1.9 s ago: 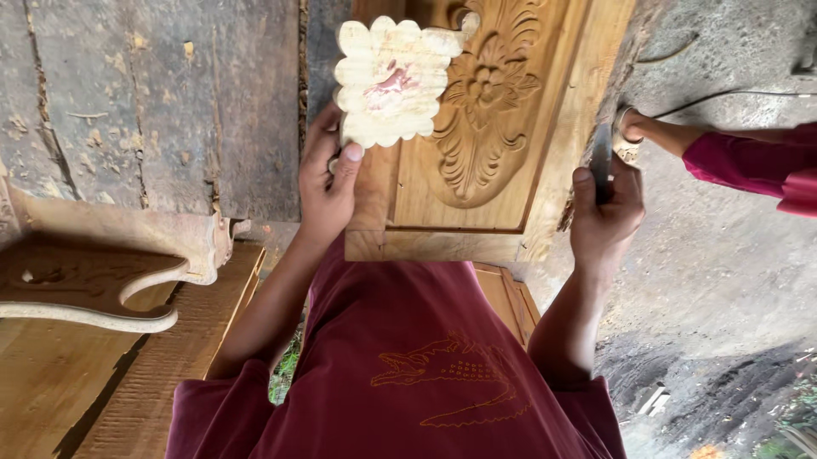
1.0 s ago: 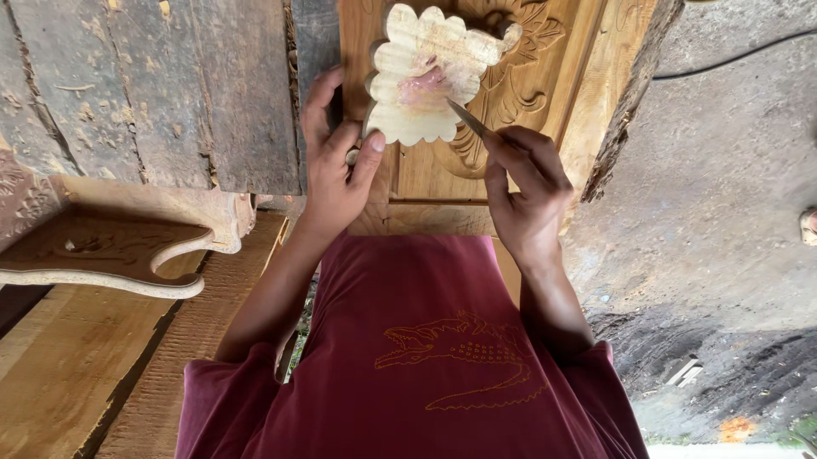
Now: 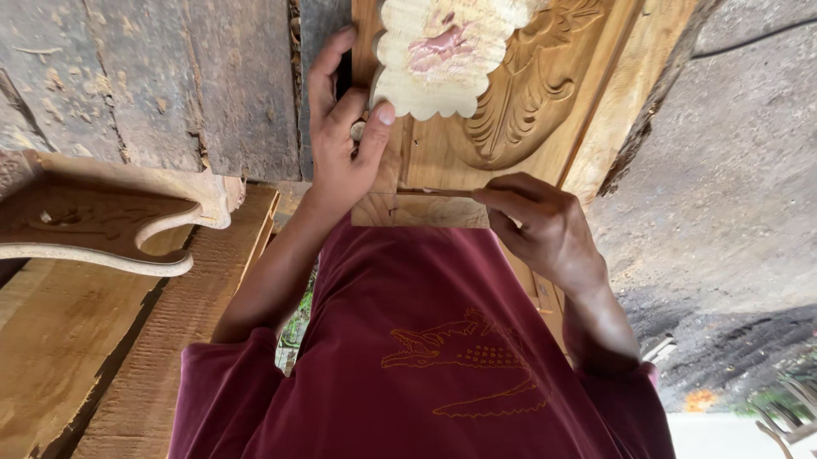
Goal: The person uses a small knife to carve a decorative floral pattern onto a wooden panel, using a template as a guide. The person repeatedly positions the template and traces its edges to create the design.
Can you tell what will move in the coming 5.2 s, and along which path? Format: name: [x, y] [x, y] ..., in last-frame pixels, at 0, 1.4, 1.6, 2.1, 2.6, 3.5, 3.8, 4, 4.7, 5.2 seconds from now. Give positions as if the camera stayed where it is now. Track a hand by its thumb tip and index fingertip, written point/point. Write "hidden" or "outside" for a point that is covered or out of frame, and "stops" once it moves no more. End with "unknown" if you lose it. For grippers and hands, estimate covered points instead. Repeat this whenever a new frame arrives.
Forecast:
scalloped wooden palette with pink putty: [439, 45] [433, 75] [438, 74] [440, 75] [437, 77] [442, 67] [486, 48] [626, 90] [601, 119] [586, 105]
small knife with dark handle: [470, 194] [454, 191] [448, 195] [450, 195] [446, 198] [566, 193] [668, 226] [670, 235] [683, 216] [644, 160]
left hand: [393, 105]/[375, 115] [391, 111]/[381, 113] [397, 114]/[387, 106] [397, 114]/[388, 109] [397, 116]/[387, 113] [395, 109]/[374, 117] [427, 125]/[413, 124] [547, 128]/[527, 119] [567, 102]/[539, 87] [542, 47]/[533, 45]
right hand: [493, 201]/[481, 197] [467, 203]/[445, 193] [471, 208]/[446, 197] [469, 207]/[444, 195] [472, 201]/[444, 194] [578, 204]/[579, 199] [670, 240]/[675, 236] [671, 243]/[679, 238] [681, 223]/[689, 211] [648, 172]/[650, 169]

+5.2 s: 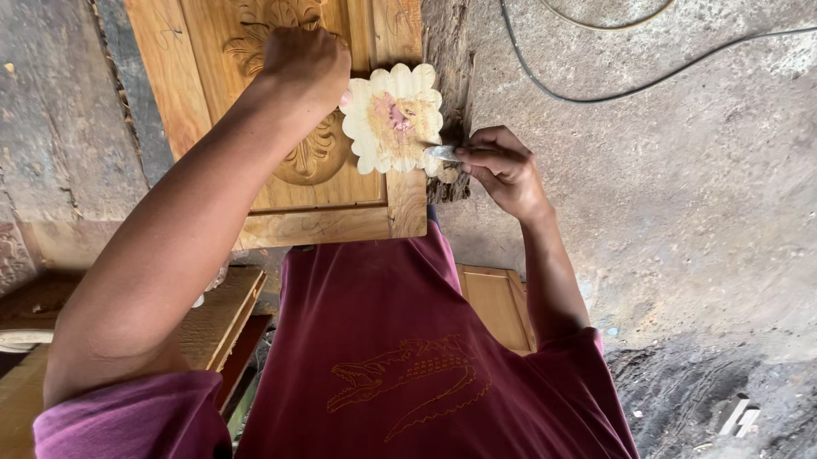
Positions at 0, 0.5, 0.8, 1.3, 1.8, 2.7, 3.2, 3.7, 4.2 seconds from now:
scalloped wooden palette with pink putty: [394, 119] [386, 117] [383, 118] [378, 120] [374, 118] [327, 114] [119, 91] [154, 119] [154, 118]
small knife with dark handle: [453, 154] [468, 149] [443, 151] [456, 150] [446, 149] [480, 198] [331, 222] [258, 213] [255, 208]
left hand: [322, 77]/[308, 77] [323, 89]/[301, 82] [301, 91]/[298, 81] [291, 93]/[292, 75] [308, 92]/[298, 75] [277, 89]/[274, 107] [11, 117]/[77, 116] [58, 146]/[119, 144] [77, 149]/[126, 147]
right hand: [464, 166]/[463, 162] [476, 161]/[472, 156] [449, 143]/[450, 146] [463, 148]/[469, 143] [455, 150]/[460, 147] [483, 211]/[485, 198] [344, 230]/[339, 214] [273, 227]/[257, 205] [259, 220]/[262, 209]

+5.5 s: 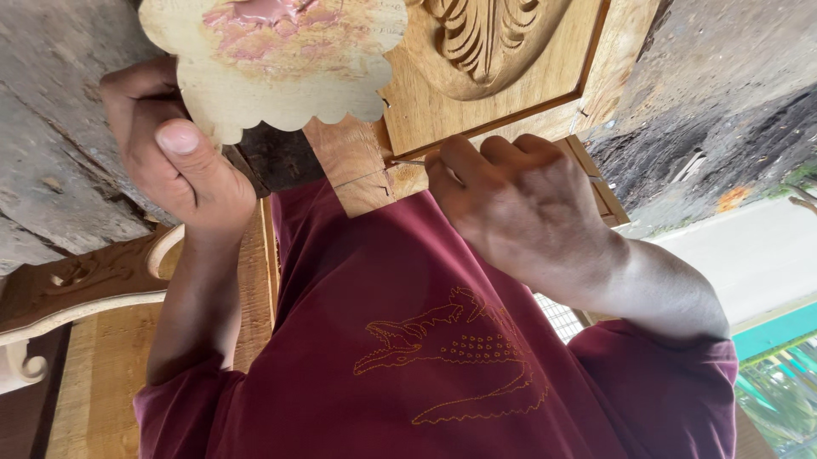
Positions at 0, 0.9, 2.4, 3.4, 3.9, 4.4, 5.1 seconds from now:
scalloped wooden palette with pink putty: [278, 45] [283, 50] [309, 3] [305, 29] [303, 35] [305, 43] [309, 54]
small knife with dark handle: [424, 162] [433, 160] [402, 50] [455, 158] [457, 150] [451, 158] [467, 169]
left hand: [181, 135]/[200, 105] [176, 135]/[205, 113] [231, 98]/[216, 99] [241, 95]/[216, 100] [240, 93]/[221, 92] [240, 93]/[220, 105] [244, 90]/[220, 94]
right hand: [469, 169]/[462, 165] [463, 147]/[447, 160] [451, 77]/[420, 51] [481, 164]/[466, 157] [487, 157]/[468, 148] [486, 165]/[454, 158] [487, 183]/[470, 183]

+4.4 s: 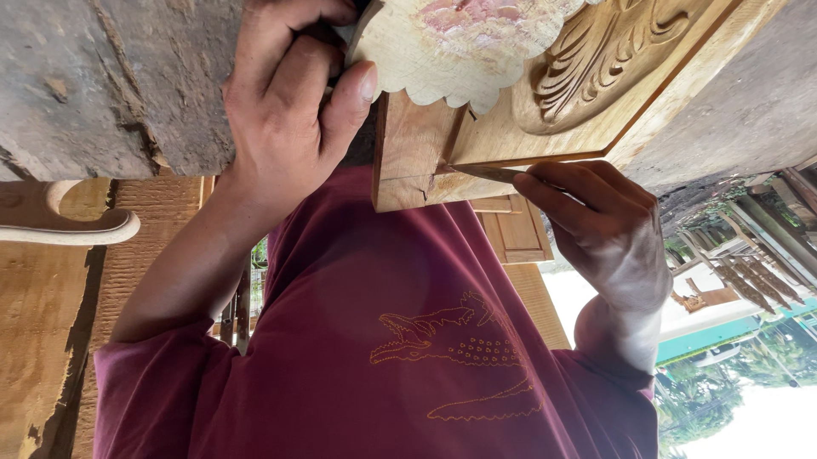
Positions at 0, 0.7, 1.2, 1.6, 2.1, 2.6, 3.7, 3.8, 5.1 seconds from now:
scalloped wooden palette with pink putty: [460, 36] [456, 46] [449, 57] [449, 59] [450, 59] [451, 54] stops
small knife with dark handle: [511, 176] [525, 190] [518, 184] [548, 178] [522, 181] [560, 176] [526, 178] [531, 179] [518, 176]
right hand: [539, 190]/[517, 177] [539, 207]/[526, 203] [539, 204]/[524, 201] [579, 185]/[554, 182] [540, 196]/[519, 191] [585, 186]/[562, 182] [560, 191]/[538, 185] [565, 191]/[540, 185] [544, 181]/[520, 182]

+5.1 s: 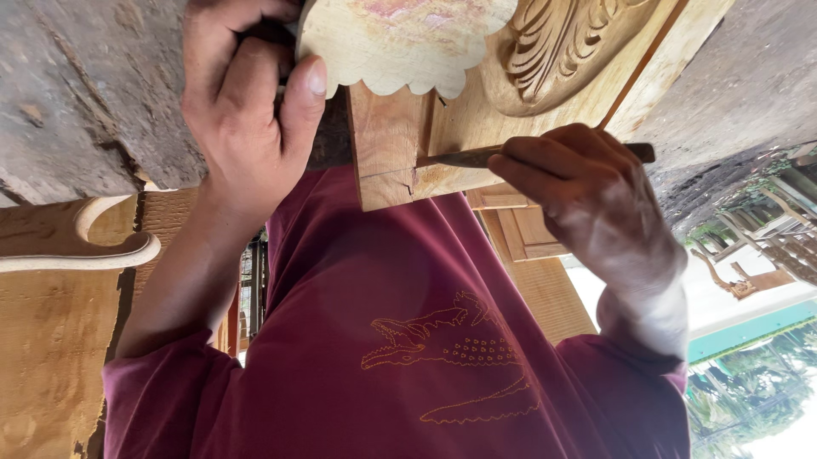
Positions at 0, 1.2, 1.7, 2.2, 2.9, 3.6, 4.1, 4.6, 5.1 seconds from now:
scalloped wooden palette with pink putty: [402, 33] [421, 19] outside [402, 41] [459, 89] [448, 93] outside outside outside
small knife with dark handle: [498, 157] [516, 160] [553, 184] [611, 212] [583, 147] [562, 133] [605, 168] [431, 93] [389, 36]
left hand: [327, 58]/[297, 59] [346, 58]/[314, 56] [274, 107]/[256, 111] unknown
right hand: [525, 158]/[501, 162] [546, 159]/[520, 162] [569, 208]/[575, 196] [607, 227]/[624, 215] [586, 168]/[587, 155] [592, 140]/[570, 126] [621, 196]/[631, 179] [434, 116]/[452, 90] [386, 57]/[407, 44]

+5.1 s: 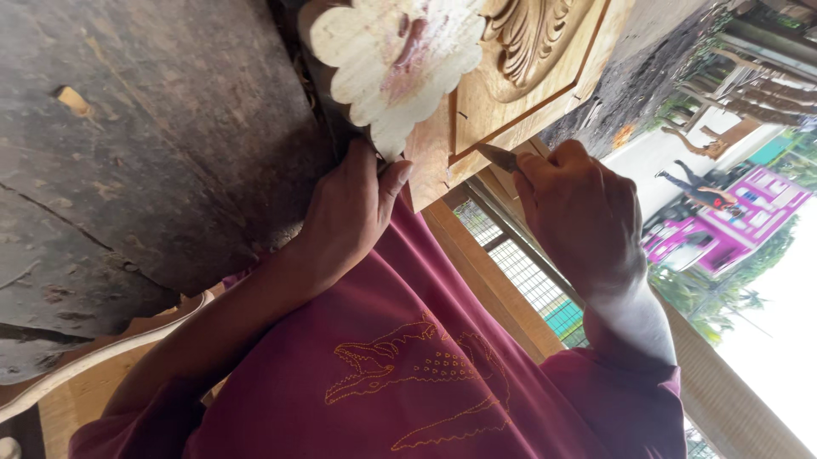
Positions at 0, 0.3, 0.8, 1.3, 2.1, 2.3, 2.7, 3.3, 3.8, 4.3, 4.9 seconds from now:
scalloped wooden palette with pink putty: [398, 57] [400, 50] [398, 44] [443, 49] [498, 52] [505, 45] [504, 41] [515, 50] [520, 75] [516, 81] [510, 91]
small knife with dark handle: [511, 162] [521, 146] [508, 155] [621, 173] [542, 114] [555, 102] [546, 101] [602, 167] [570, 157] [592, 151] [589, 154]
left hand: [406, 169]/[379, 152] [409, 159]/[383, 141] [407, 155]/[382, 144] [404, 157]/[393, 151] [442, 148]/[418, 162] [449, 145]/[427, 155] [449, 136]/[425, 152] [466, 134]/[432, 150] [473, 147]/[440, 159] [469, 147]/[435, 160] [469, 147]/[433, 160]
right hand: [513, 176]/[521, 164] [523, 158]/[532, 145] [512, 153]/[529, 159] [621, 181]/[640, 172] [572, 133]/[562, 118] [579, 128]/[573, 111] [566, 128]/[561, 110] [618, 168]/[612, 165] [588, 163]/[582, 159] [607, 154]/[593, 157] [613, 148]/[589, 157]

